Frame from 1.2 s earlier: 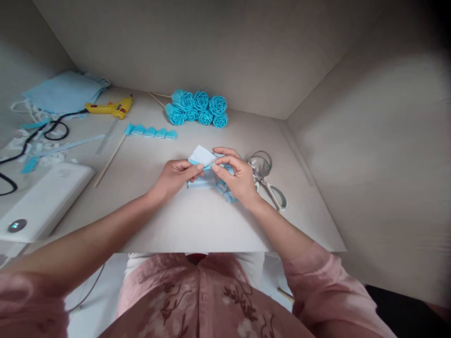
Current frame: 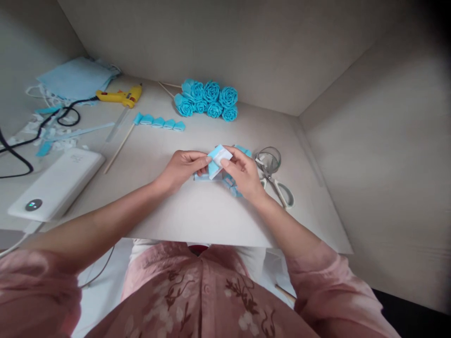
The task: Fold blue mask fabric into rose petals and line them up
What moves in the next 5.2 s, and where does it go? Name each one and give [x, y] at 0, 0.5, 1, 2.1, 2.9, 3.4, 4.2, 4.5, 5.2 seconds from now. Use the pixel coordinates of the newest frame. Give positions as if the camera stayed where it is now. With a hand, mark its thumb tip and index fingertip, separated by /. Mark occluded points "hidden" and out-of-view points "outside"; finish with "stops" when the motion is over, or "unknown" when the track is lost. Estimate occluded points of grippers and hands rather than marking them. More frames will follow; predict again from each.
blue and white mask fabric piece: [218, 160] [214, 169] [214, 167] [219, 168] [220, 160] [218, 167] [213, 168] [213, 167] [220, 158]
right hand: [219, 161]/[216, 150] [222, 162]/[219, 160] [224, 162]/[218, 159] [219, 161]/[217, 147] [213, 166]/[218, 139] [219, 160]/[220, 159] [224, 164]/[214, 163] [223, 159]/[215, 152] [221, 160]/[227, 167]

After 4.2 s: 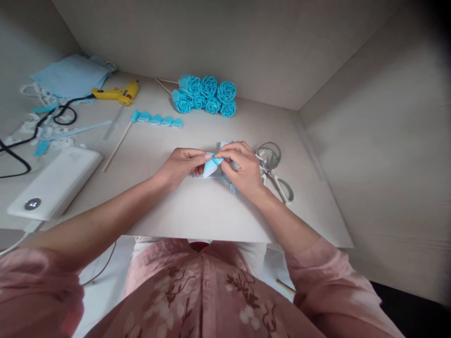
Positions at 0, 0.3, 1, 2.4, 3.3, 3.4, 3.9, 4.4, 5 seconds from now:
blue and white mask fabric piece: [212, 164] [212, 163] [219, 155] [214, 155] stops
right hand: [223, 160]/[213, 160] [222, 155]/[214, 148] [220, 156]/[226, 163] [229, 150]/[221, 142] [215, 161]/[218, 159] [215, 162]/[216, 153] [215, 163]/[212, 143] [213, 164]/[209, 148] [215, 161]/[210, 155]

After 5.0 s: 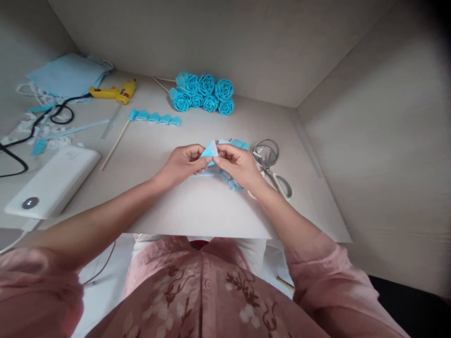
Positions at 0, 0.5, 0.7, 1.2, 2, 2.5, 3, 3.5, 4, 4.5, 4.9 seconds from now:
blue and white mask fabric piece: [210, 152] [213, 161] [214, 161] [211, 162] [210, 159] [207, 155] [209, 157] [208, 157] [208, 157] [207, 156] [204, 154]
left hand: [215, 160]/[206, 163] [218, 169]/[211, 170] [218, 167]/[213, 172] [217, 164]/[214, 169] [218, 160]/[212, 164] [214, 156]/[208, 163] [215, 158]/[208, 164] [213, 158]/[207, 163] [214, 160]/[208, 162] [211, 159]/[207, 161] [208, 156]/[204, 159]
right hand: [214, 158]/[208, 152] [213, 158]/[214, 158] [213, 157]/[215, 159] [218, 158]/[208, 158] [221, 155]/[207, 150] [214, 152]/[216, 159] [216, 149]/[217, 159] [215, 151]/[217, 161] [214, 157]/[217, 160] [261, 122]/[261, 129] [272, 156]/[268, 156]

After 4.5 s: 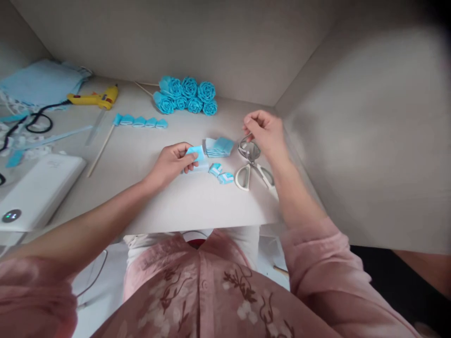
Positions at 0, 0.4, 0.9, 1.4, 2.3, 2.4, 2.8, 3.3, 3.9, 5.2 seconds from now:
blue and white mask fabric piece: [196, 154] [193, 152] [194, 152] [201, 160] [201, 162] [201, 162] [200, 159] [198, 158] [201, 157] [201, 151]
left hand: [200, 156]/[196, 159] [196, 154]/[193, 156] [199, 156]/[194, 157] [204, 160]/[198, 164] [205, 162]/[199, 167] [206, 162]/[199, 167] [204, 160]/[198, 164] [202, 158]/[198, 164] [203, 156]/[197, 164] [202, 155]/[197, 157]
right hand: [242, 120]/[243, 126] [255, 150]/[252, 151] [252, 153]/[249, 153] [255, 148]/[250, 149] [214, 162]/[205, 161] [213, 161]/[205, 162] [212, 161]/[204, 164] [209, 167]/[202, 161] [207, 163]/[200, 148] [250, 158]/[248, 157]

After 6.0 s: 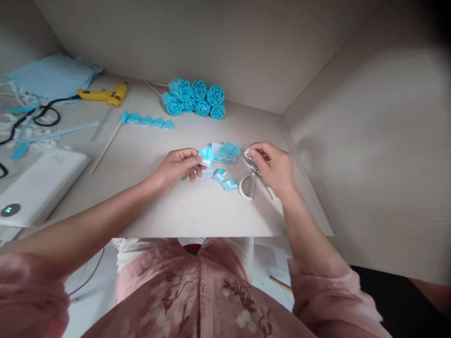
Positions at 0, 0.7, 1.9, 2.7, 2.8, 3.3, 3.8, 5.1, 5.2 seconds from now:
right hand: [251, 152]/[247, 153] [222, 161]/[216, 162] [218, 162]/[212, 162] [214, 159]/[210, 145] [211, 163]/[208, 146] [217, 156]/[211, 144] [217, 155]/[212, 144] [219, 153]/[214, 142] [215, 157]/[212, 143]

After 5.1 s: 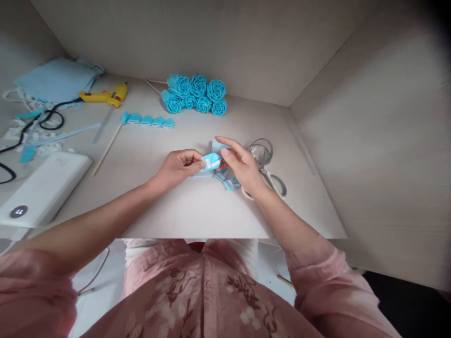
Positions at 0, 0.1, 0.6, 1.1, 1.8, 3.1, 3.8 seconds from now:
right hand: [218, 151]/[214, 140] [214, 156]/[211, 141] [215, 156]/[211, 140] [217, 153]/[213, 140] [210, 160]/[207, 144] [207, 165]/[207, 142] [212, 160]/[212, 136]

